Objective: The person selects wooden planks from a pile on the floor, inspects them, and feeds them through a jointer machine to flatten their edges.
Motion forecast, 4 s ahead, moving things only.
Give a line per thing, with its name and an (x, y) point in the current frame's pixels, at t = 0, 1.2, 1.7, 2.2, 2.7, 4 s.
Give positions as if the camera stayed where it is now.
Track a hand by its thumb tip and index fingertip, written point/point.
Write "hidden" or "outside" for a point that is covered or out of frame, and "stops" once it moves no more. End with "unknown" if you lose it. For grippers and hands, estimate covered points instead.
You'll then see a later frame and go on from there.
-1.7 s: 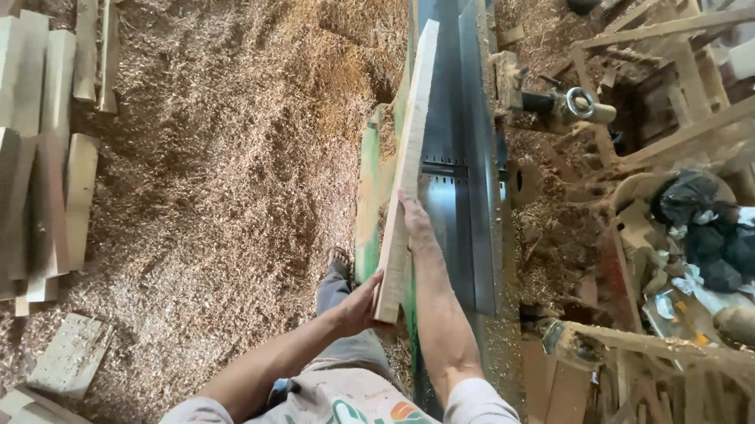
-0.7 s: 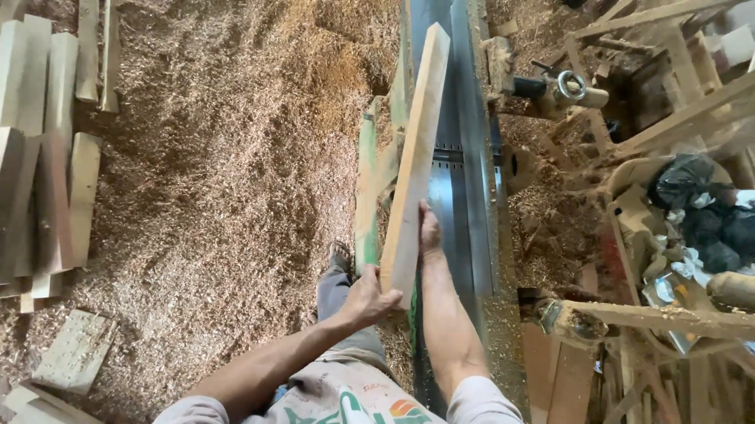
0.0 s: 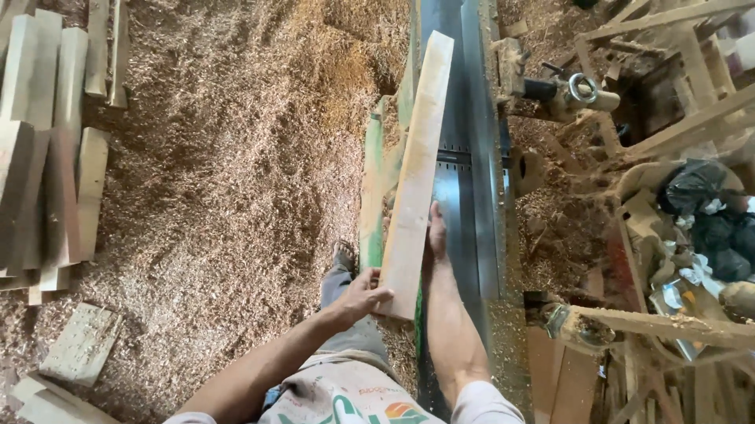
pale planed wooden plank: (420, 171) (468, 296) (471, 284) (472, 269) (470, 243) (467, 165)
left hand: (394, 289)/(386, 274) (471, 313)/(460, 283) (475, 312)/(485, 283) (475, 287)/(485, 264) (475, 263)/(480, 240) (360, 225)/(342, 205)
right hand: (436, 201)/(402, 202) (455, 420)/(485, 415) (459, 412)/(491, 402) (459, 389)/(489, 379) (461, 356)/(487, 345) (461, 230)/(466, 215)

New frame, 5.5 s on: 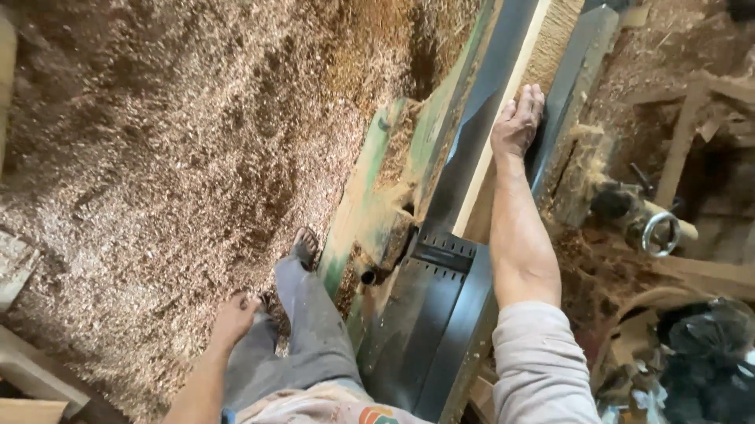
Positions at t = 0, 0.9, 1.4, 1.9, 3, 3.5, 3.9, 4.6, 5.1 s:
pale planed wooden plank: (525, 94) (434, 203) (385, 312) (357, 372) outside outside (411, 423) (432, 371) (432, 381)
left hand: (257, 298)/(244, 292) (340, 325)/(346, 309) outside/(278, 413) outside outside outside outside outside outside
right hand: (514, 101)/(528, 84) (425, 251)/(393, 229) (356, 341)/(319, 328) (320, 400)/(284, 389) outside outside outside outside outside

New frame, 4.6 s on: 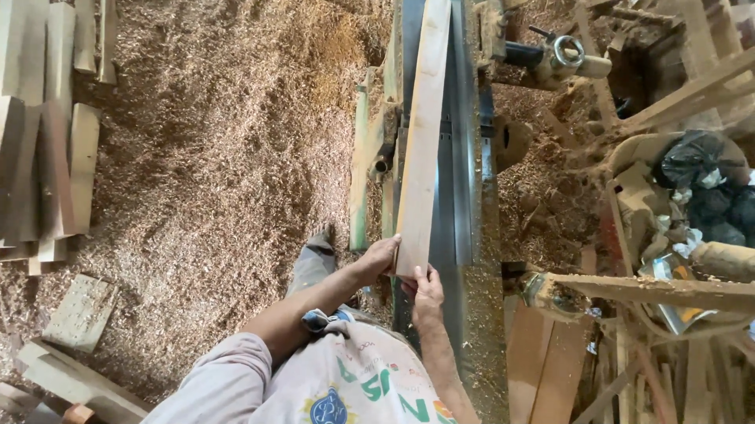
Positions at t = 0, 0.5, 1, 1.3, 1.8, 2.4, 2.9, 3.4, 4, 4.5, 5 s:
pale planed wooden plank: (425, 127) (429, 139) (426, 143) (432, 132) (435, 118) (437, 137) (451, 161) (449, 176) (453, 200) (454, 234) (452, 184)
left hand: (405, 233)/(407, 244) (415, 237)/(408, 249) (403, 234)/(406, 246) (409, 206)/(423, 219) (408, 198)/(419, 203) (428, 236)/(418, 243) (460, 290)/(447, 284) (449, 223)/(440, 209) (455, 208)/(448, 190) (457, 254)/(449, 233) (455, 193)/(446, 177)
right hand: (417, 265)/(423, 260) (437, 266)/(432, 266) (422, 264)/(429, 262) (424, 251)/(446, 240) (430, 240)/(442, 231) (418, 269)/(444, 258) (449, 324)/(464, 310) (444, 298)/(474, 288) (446, 329)/(470, 313) (452, 363)/(467, 349) (448, 294)/(459, 277)

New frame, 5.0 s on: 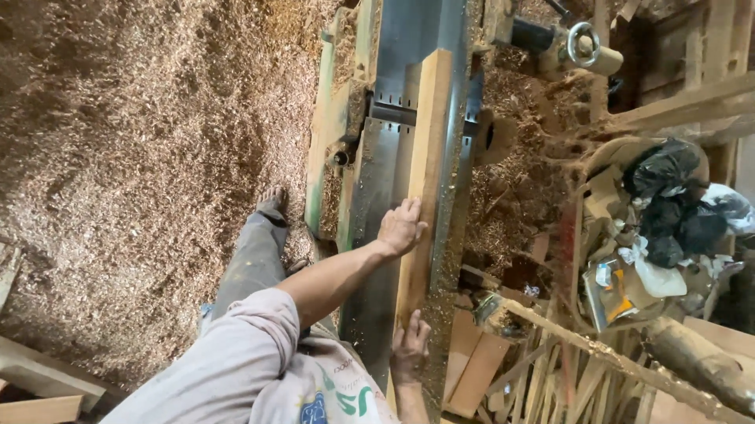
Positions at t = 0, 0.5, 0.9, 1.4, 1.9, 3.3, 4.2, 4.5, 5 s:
pale planed wooden plank: (423, 206) (426, 115) (430, 22) outside (424, 70) (426, 122) outside outside (413, 173)
left hand: (425, 221)/(418, 198) (436, 110)/(428, 99) (246, 102)/(240, 105) (211, 174)/(209, 183) (397, 131)/(385, 92) (438, 108)/(432, 90) (226, 123)/(218, 127) (287, 89)/(276, 85) (423, 168)/(419, 135)
right hand: (402, 326)/(417, 310) (409, 209)/(427, 190) (425, 78)/(436, 59) outside (410, 193)/(425, 171) (406, 227)/(423, 208) (444, 1)/outside (427, 26)/outside (395, 292)/(412, 276)

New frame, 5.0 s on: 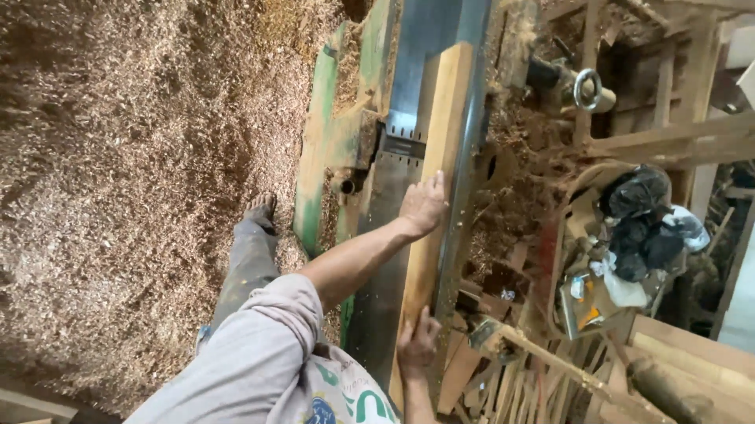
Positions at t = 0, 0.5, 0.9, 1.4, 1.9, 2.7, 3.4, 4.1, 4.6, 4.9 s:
pale planed wooden plank: (429, 206) (419, 297) (427, 256) (437, 182) (442, 117) (447, 53) outside outside outside outside
left hand: (441, 202)/(439, 171) (424, 307)/(426, 278) (433, 261)/(432, 232) (443, 188)/(444, 158) (458, 116)/(453, 82) (245, 128)/(230, 125) (196, 157)/(188, 162) (161, 129)/(157, 140) (104, 201)/(113, 211) (73, 299)/(87, 304)
right hand: (408, 321)/(425, 306) (392, 419)/(409, 402) (401, 381)/(416, 364) (412, 318)/(428, 299) (418, 244)/(436, 225) (434, 125)/(453, 99) (454, 14)/outside outside outside/(194, 15) (70, 49)/(67, 104)

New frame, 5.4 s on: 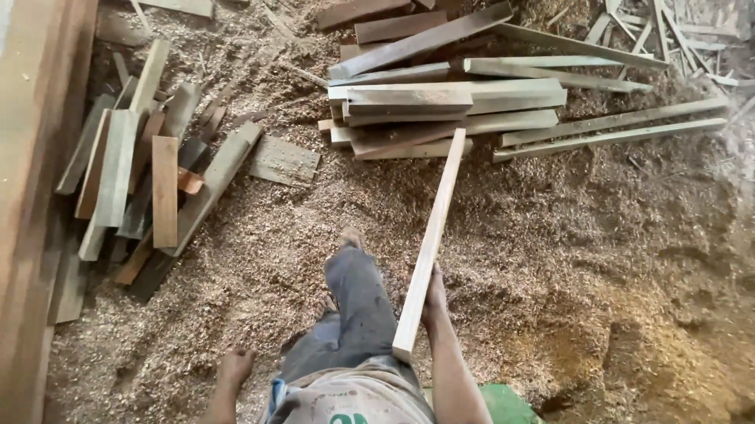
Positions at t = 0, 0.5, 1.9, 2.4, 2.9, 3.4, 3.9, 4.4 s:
pale planed wooden plank: (433, 236) (416, 115) hidden hidden hidden hidden hidden hidden
rough greyish-tan wooden plank: (126, 141) (126, 141) (126, 141) (118, 156) (72, 130) (94, 166) (234, 290) outside
left hand: (257, 351)/(251, 358) (243, 254)/(242, 264) (123, 261)/(112, 267) (95, 250)/(74, 237) (61, 197)/(65, 209) (94, 239)/(124, 244) (227, 263)/(229, 273) outside
right hand: (437, 266)/(418, 274) (415, 142)/(394, 150) unknown

